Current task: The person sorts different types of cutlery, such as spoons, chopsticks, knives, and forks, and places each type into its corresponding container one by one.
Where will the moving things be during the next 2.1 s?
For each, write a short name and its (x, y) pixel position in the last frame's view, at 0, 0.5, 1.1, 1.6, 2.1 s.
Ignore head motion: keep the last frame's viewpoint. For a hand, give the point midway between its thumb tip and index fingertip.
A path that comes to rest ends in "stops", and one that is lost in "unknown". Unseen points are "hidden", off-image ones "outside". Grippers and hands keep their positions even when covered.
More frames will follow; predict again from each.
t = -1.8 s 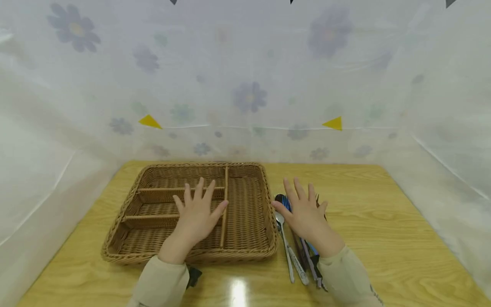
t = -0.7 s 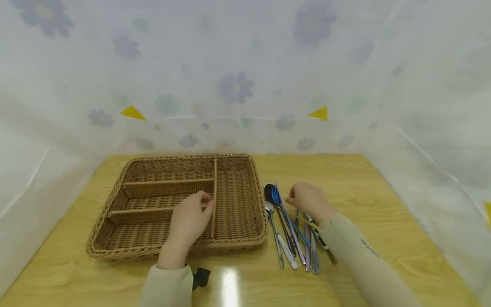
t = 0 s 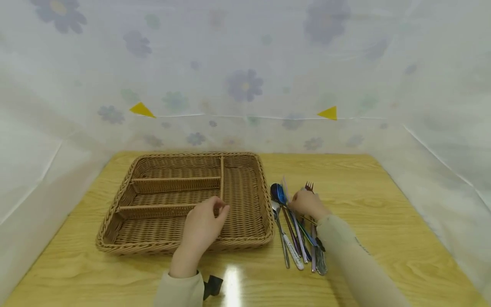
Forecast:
lilac chopstick: (295, 222) (303, 209) (292, 191) (285, 181) hidden
left hand: (230, 208) (239, 210) (262, 210) (256, 209) unknown
right hand: (295, 208) (303, 192) (299, 178) (288, 178) unknown

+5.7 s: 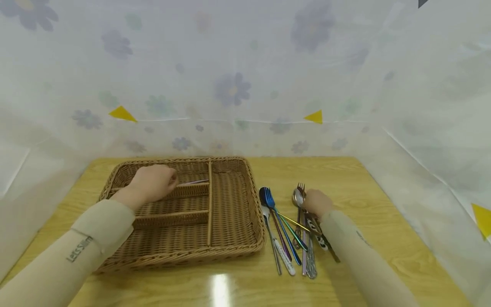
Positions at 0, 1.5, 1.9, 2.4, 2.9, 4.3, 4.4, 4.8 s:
lilac chopstick: (304, 235) (306, 227) (310, 226) (318, 233) (308, 224) (294, 199) (293, 199) (282, 198)
left hand: (176, 184) (187, 185) (187, 185) (187, 185) (186, 184) (188, 188) (189, 189) (195, 189)
right hand: (307, 206) (306, 220) (309, 218) (314, 226) (308, 219) (294, 193) (294, 192) (285, 190)

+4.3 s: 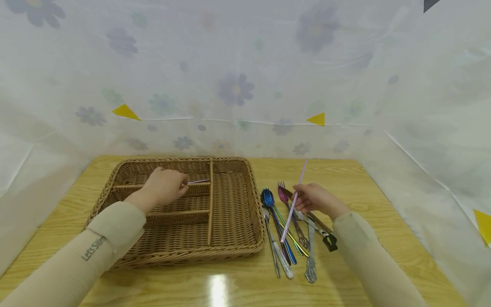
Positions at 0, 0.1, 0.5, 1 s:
lilac chopstick: (295, 200) (294, 200) (283, 200) (269, 193)
left hand: (189, 188) (190, 188) (196, 189) (206, 190)
right hand: (295, 194) (295, 194) (286, 192) (275, 187)

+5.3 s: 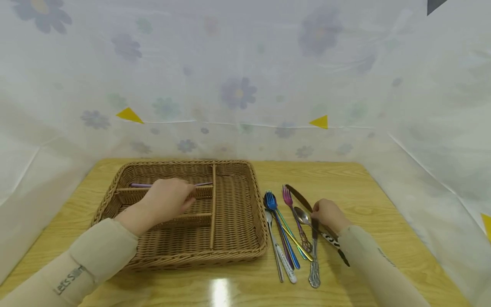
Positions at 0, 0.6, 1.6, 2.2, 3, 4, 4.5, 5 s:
copper table knife: (312, 212) (323, 212) (295, 198) (268, 190) (256, 193) (172, 202) (173, 208) (175, 214)
left hand: (194, 199) (199, 203) (210, 204) (234, 202) (232, 199) (156, 205) unknown
right hand: (315, 217) (322, 211) (294, 194) (267, 187) (254, 189) (307, 173) (320, 179) (321, 183)

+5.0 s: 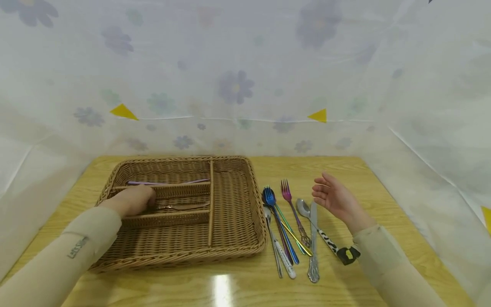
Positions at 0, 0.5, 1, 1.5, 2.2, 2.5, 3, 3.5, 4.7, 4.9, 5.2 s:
spoon with cow-print handle: (318, 229) (318, 229) (319, 230) (320, 230) (321, 219) (318, 214) (313, 209) (296, 203) (239, 193) (235, 193) (217, 191)
left hand: (152, 206) (164, 207) (166, 207) (176, 204) (177, 205) (177, 204) (180, 202) (191, 200) (230, 204) (224, 203) (205, 202)
right hand: (321, 177) (317, 196) (321, 228) (324, 231) (318, 216) (315, 209) (310, 201) (298, 194) (250, 188) (246, 190) (249, 194)

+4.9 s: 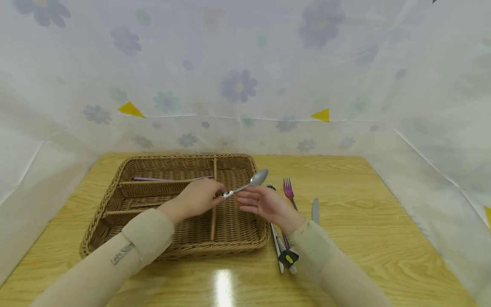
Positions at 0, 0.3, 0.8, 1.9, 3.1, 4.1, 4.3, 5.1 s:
spoon with cow-print handle: (238, 189) (221, 187) (182, 211) (167, 235) stops
ornate silver table knife: (315, 216) (315, 216) (315, 216) (315, 236) (320, 225) (322, 217) (321, 214) (308, 200)
left hand: (227, 200) (208, 198) (171, 216) (156, 235) (180, 219) (183, 216) (185, 215) (197, 209)
right hand: (249, 188) (252, 191) (273, 187) (320, 222) (320, 217) (323, 210) (322, 205) (315, 190)

